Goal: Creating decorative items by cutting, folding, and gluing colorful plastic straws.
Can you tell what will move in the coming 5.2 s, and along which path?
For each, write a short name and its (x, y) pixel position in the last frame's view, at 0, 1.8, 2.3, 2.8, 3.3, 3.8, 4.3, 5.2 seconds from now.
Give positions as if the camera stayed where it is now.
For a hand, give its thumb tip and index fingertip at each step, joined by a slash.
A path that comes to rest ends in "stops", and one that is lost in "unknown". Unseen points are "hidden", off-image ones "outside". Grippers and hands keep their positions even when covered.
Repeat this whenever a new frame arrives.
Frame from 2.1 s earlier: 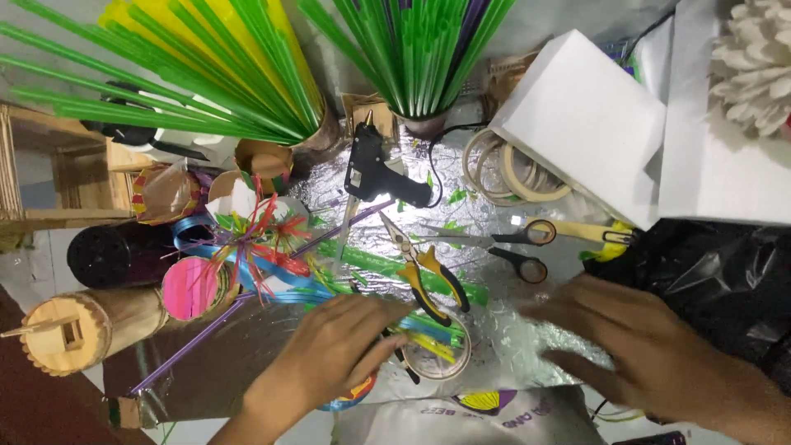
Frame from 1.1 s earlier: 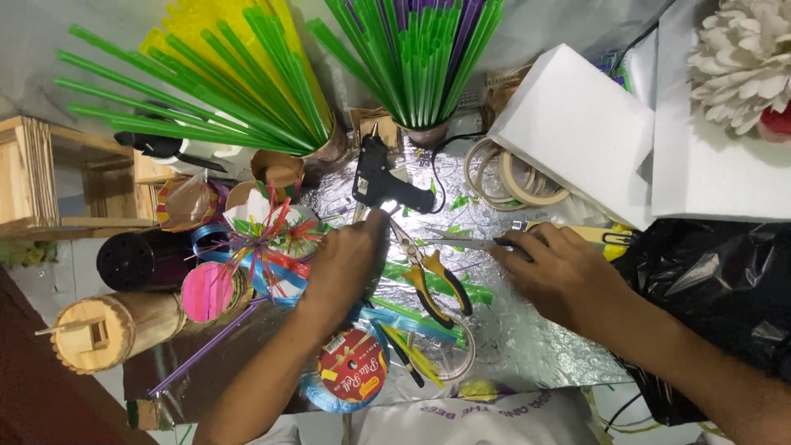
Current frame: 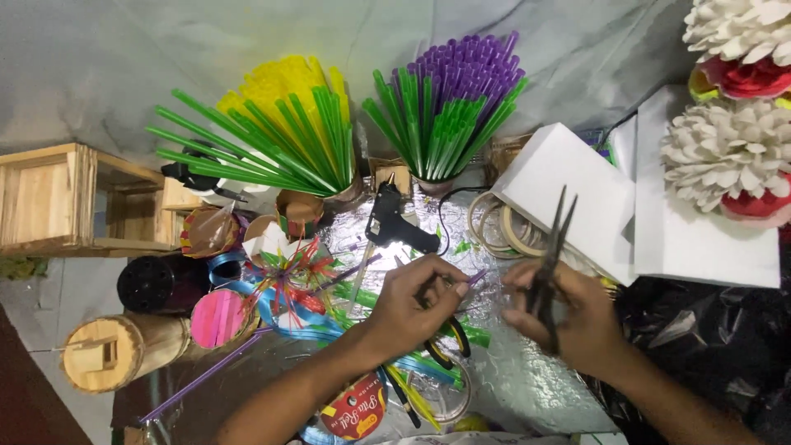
black-handled scissors: (548, 266) (506, 293) (516, 289) (532, 285) (522, 275) (515, 271) (510, 323) (511, 318)
short purple straw piece: (471, 281) hidden hidden hidden hidden (479, 306) (439, 267) (443, 264)
right hand: (505, 315)/(516, 292) (480, 320)/(484, 313) (478, 329)/(487, 311) (494, 339)/(504, 302) (484, 332)/(497, 306) (481, 323)/(490, 299) (505, 396)/(508, 364) (518, 382)/(515, 351)

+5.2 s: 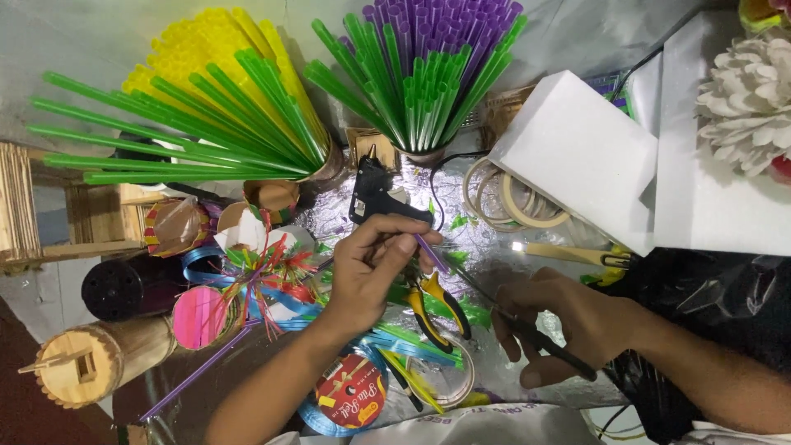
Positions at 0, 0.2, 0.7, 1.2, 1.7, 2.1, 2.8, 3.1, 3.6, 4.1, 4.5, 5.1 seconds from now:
black-handled scissors: (509, 316) (509, 318) (503, 305) (499, 306) (530, 323) (505, 291) (514, 292) stops
short purple straw piece: (431, 253) (433, 256) (443, 251) (434, 250) (433, 243) (450, 269) (453, 271) (455, 269) (457, 275) (467, 277) (458, 276) (467, 272)
left hand: (411, 242)/(425, 229) (414, 242)/(428, 230) (428, 252)/(438, 224) (422, 248)/(430, 224) (412, 247)/(415, 236) (429, 269)/(430, 261) (448, 277)/(453, 260) (443, 269)/(453, 257) (451, 283)/(455, 270) (452, 287)/(452, 279) (452, 292)/(452, 280) (451, 290)/(442, 270)
right hand: (519, 387)/(515, 345) (519, 389)/(512, 350) (496, 369)/(502, 337) (499, 375)/(497, 337) (550, 381)/(520, 325) (530, 317)/(509, 272) (459, 274)/(454, 272) (461, 271)/(455, 271) (460, 277)/(462, 285) (459, 283)/(460, 287) (463, 281)/(462, 288) (465, 283)/(458, 259)

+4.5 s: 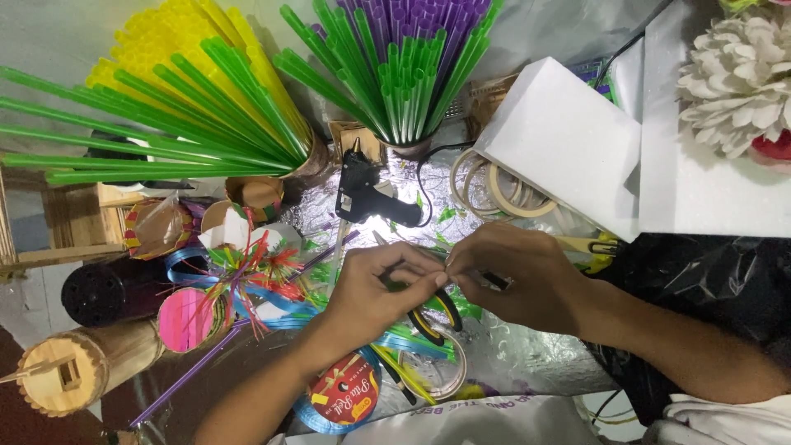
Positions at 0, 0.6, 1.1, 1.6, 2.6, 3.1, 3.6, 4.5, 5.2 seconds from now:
short purple straw piece: (447, 268) (456, 264) (455, 271) (457, 274) (472, 253) (471, 250) (477, 263) (493, 296) (493, 296)
green straw leaf cluster: (443, 245) (443, 245) (443, 245) (443, 245) (443, 245) (443, 245) (443, 245) (449, 244) (457, 263)
left hand: (442, 284)/(441, 272) (440, 282)/(431, 262) (441, 277)/(420, 281) (445, 280)/(426, 283) (370, 267)/(366, 263) (403, 257)/(405, 242) (396, 256)/(403, 244) (438, 263)/(433, 263) (449, 271)/(450, 251)
right hand: (453, 273)/(451, 280) (454, 274)/(446, 250) (447, 276)/(445, 268) (452, 276)/(450, 271) (448, 259)/(450, 258) (449, 249)/(447, 247) (468, 290)/(481, 297) (474, 281)/(475, 268) (475, 279)/(475, 279)

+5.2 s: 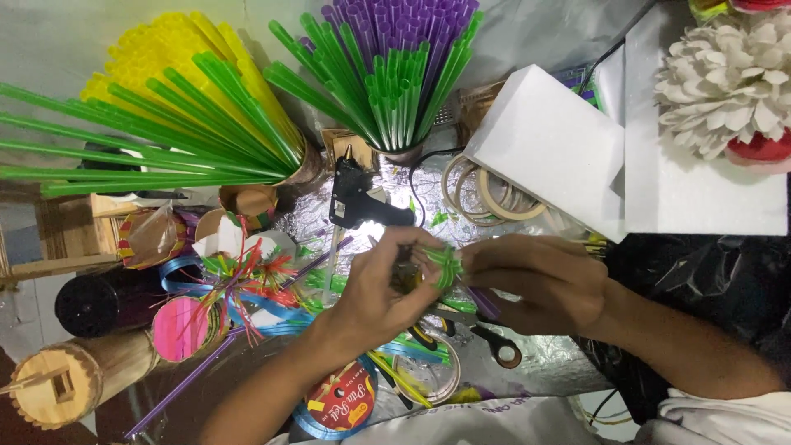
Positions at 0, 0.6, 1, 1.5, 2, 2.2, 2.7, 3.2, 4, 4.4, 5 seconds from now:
green straw leaf cluster: (445, 266) (427, 263) (444, 265) (437, 273) (430, 266) (429, 271) (436, 272) (435, 268) (435, 254) (426, 244) (426, 251)
left hand: (441, 275)/(441, 254) (427, 257)/(433, 254) (423, 261)/(433, 255) (430, 263)/(434, 260) (432, 265)/(434, 259) (435, 272)/(439, 265) (434, 267)/(441, 266) (435, 265)/(435, 266) (447, 273)/(447, 274) (431, 267)/(434, 273) (427, 271)/(432, 272)
right hand: (465, 281)/(465, 281) (487, 276)/(478, 273) (470, 300)/(456, 261) (453, 266)/(447, 274) (451, 271)/(450, 247) (447, 271)/(445, 249) (452, 271)/(438, 255) (456, 271)/(443, 253) (454, 250)/(454, 255) (442, 255)/(446, 255) (446, 271)/(436, 267)

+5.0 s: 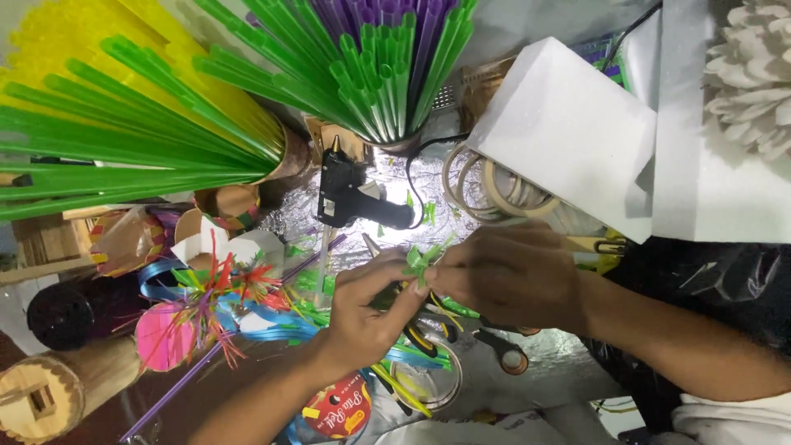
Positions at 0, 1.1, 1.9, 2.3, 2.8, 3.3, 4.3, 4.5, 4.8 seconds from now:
short purple straw piece: hidden hidden hidden hidden hidden (456, 261) (427, 267) (420, 269) (475, 249)
green straw leaf cluster: (421, 262) (424, 293) (433, 293) (426, 283) (418, 281) (417, 278) (383, 278) (389, 265) (397, 252)
left hand: (423, 282)/(429, 282) (425, 292)/(433, 290) (430, 299)/(443, 296) (414, 289)/(424, 282) (400, 277)/(411, 273) (398, 273)/(404, 271) (419, 274)/(419, 267) (418, 277)/(419, 258) (370, 265)/(405, 226)
right hand: (442, 289)/(431, 283) (437, 298)/(440, 306) (444, 304)/(450, 297) (472, 300)/(484, 287) (465, 264)/(473, 267) (474, 263)/(464, 261) (433, 285)/(420, 267) (433, 275)/(419, 262) (454, 256)/(445, 248)

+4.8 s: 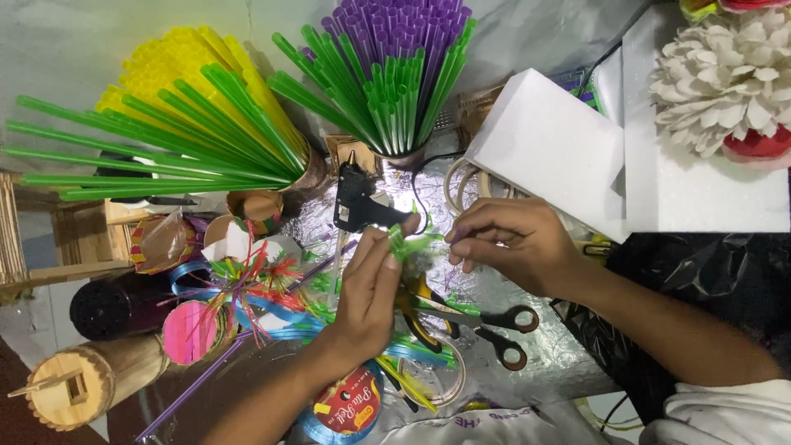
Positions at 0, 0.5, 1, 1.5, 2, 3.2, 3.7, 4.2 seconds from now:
short purple straw piece: (476, 241) (496, 237) (474, 265) (473, 266) (470, 266) (458, 298) (454, 296) (449, 295)
green straw leaf cluster: (408, 245) (425, 257) (438, 267) (439, 265) (438, 264) (430, 292) stops
left hand: (384, 256)/(415, 223) (421, 265)/(434, 257) (432, 269)/(443, 255) (428, 268)/(439, 258) (427, 266)/(439, 259) (431, 297)/(425, 288) stops
right hand: (457, 248)/(449, 241) (465, 253)/(466, 242) (450, 274)/(448, 268) (451, 270)/(447, 266) (451, 269)/(445, 267) (442, 296)/(437, 296) (443, 298)/(439, 295) (450, 304)/(447, 282)

